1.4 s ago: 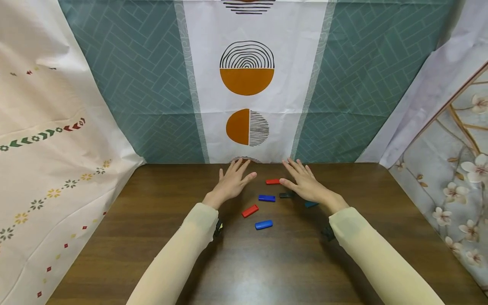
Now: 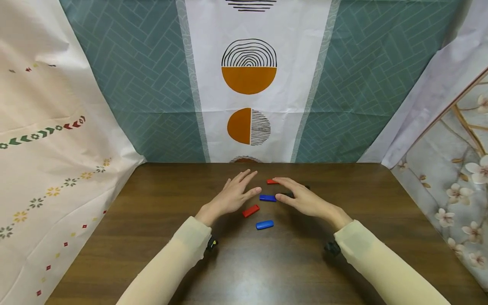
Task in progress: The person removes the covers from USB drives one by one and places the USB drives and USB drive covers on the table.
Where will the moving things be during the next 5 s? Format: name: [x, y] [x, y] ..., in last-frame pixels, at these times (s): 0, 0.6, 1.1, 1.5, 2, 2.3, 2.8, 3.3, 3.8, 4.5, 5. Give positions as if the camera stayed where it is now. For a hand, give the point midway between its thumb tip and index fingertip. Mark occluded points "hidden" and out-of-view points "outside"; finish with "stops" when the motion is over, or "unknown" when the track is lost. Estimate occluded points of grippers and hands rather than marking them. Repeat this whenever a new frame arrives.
blue USB drive: [267, 225] [267, 225] [267, 225] [267, 225] [267, 225] [267, 225] [266, 225] [269, 221] [273, 215] [275, 210] [275, 209]
blue USB drive cover: [258, 226] [258, 226] [258, 226] [258, 226] [258, 226] [258, 226] [259, 226] [261, 223] [264, 214] [266, 209] [266, 208]
left hand: [256, 181] [258, 188] [260, 198] [263, 202] [262, 206] [263, 208] [264, 209] stops
right hand: [272, 188] [270, 197] [267, 207] [265, 216] [263, 223] [263, 225] [265, 227] [267, 223] [271, 217] [272, 214] [273, 212]

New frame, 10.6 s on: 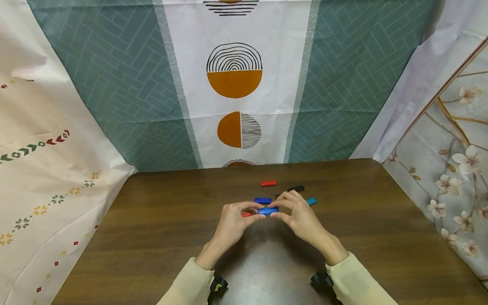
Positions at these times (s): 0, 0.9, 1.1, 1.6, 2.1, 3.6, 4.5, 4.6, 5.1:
blue USB drive: [271, 211] [270, 209] [270, 209] [270, 210] [270, 209] [280, 199] [279, 196] stops
blue USB drive cover: [261, 211] [260, 210] [261, 209] [260, 210] [261, 209] [253, 201] [254, 197] [253, 196] [252, 192]
left hand: [262, 214] [261, 212] [262, 212] [262, 213] [262, 212] [255, 203] [254, 198] [254, 198] [253, 194]
right hand: [267, 214] [268, 212] [267, 212] [267, 212] [267, 211] [277, 202] [276, 198] [275, 197] [273, 194]

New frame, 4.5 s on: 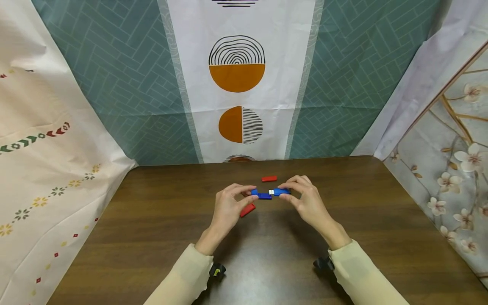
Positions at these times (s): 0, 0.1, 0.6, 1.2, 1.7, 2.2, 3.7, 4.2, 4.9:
blue USB drive: [280, 191] [280, 191] [278, 188] [267, 183] [260, 177] [255, 177] [243, 185] stops
blue USB drive cover: [255, 192] [254, 191] [253, 188] [246, 183] [240, 178] [236, 178] [228, 185] [227, 186] hidden
left hand: [255, 194] [255, 193] [254, 190] [246, 185] [239, 180] [236, 179] [228, 186] [226, 186] [232, 186]
right hand: [277, 193] [276, 193] [275, 190] [263, 184] [257, 178] [252, 177] [239, 184] [240, 186] [246, 184]

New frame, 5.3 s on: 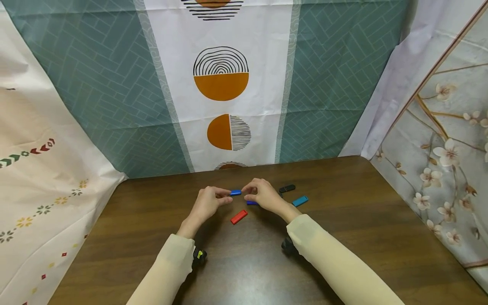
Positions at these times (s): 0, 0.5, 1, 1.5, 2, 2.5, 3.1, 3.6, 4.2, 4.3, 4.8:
red USB drive: [241, 215] [241, 215] [241, 215] [241, 215] [241, 215] [242, 210] [248, 204] [255, 203] stops
red USB drive cover: [234, 220] [234, 220] [234, 220] [234, 220] [234, 220] [236, 212] [240, 205] [247, 204] stops
left hand: [229, 197] [234, 202] [232, 207] [233, 211] [234, 212] [234, 209] [237, 204] [242, 205] [246, 207] stops
right hand: [241, 195] [243, 199] [242, 207] [239, 214] [238, 217] [240, 213] [246, 206] [253, 204] [256, 207] stops

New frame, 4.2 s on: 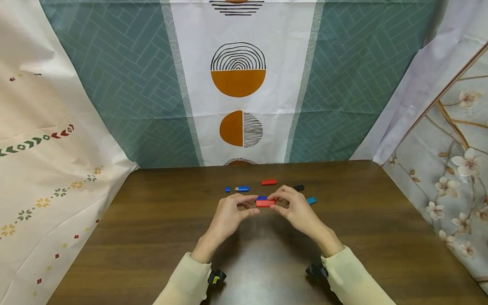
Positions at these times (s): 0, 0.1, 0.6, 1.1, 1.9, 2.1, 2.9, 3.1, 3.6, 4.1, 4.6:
red USB drive: [267, 203] [267, 203] [266, 203] [267, 204] [267, 204] [266, 204] [273, 197] [271, 196] [266, 190] [255, 187] [249, 189]
red USB drive cover: [258, 203] [258, 203] [257, 203] [257, 204] [257, 204] [257, 204] [246, 196] [244, 195] [238, 190] [232, 189] [228, 191]
left hand: [256, 204] [257, 204] [258, 205] [259, 206] [257, 207] [255, 206] [246, 198] [245, 197] [238, 192] [231, 191] [228, 192]
right hand: [265, 205] [266, 205] [264, 206] [265, 207] [265, 206] [268, 205] [272, 200] [270, 198] [265, 192] [254, 188] [248, 190]

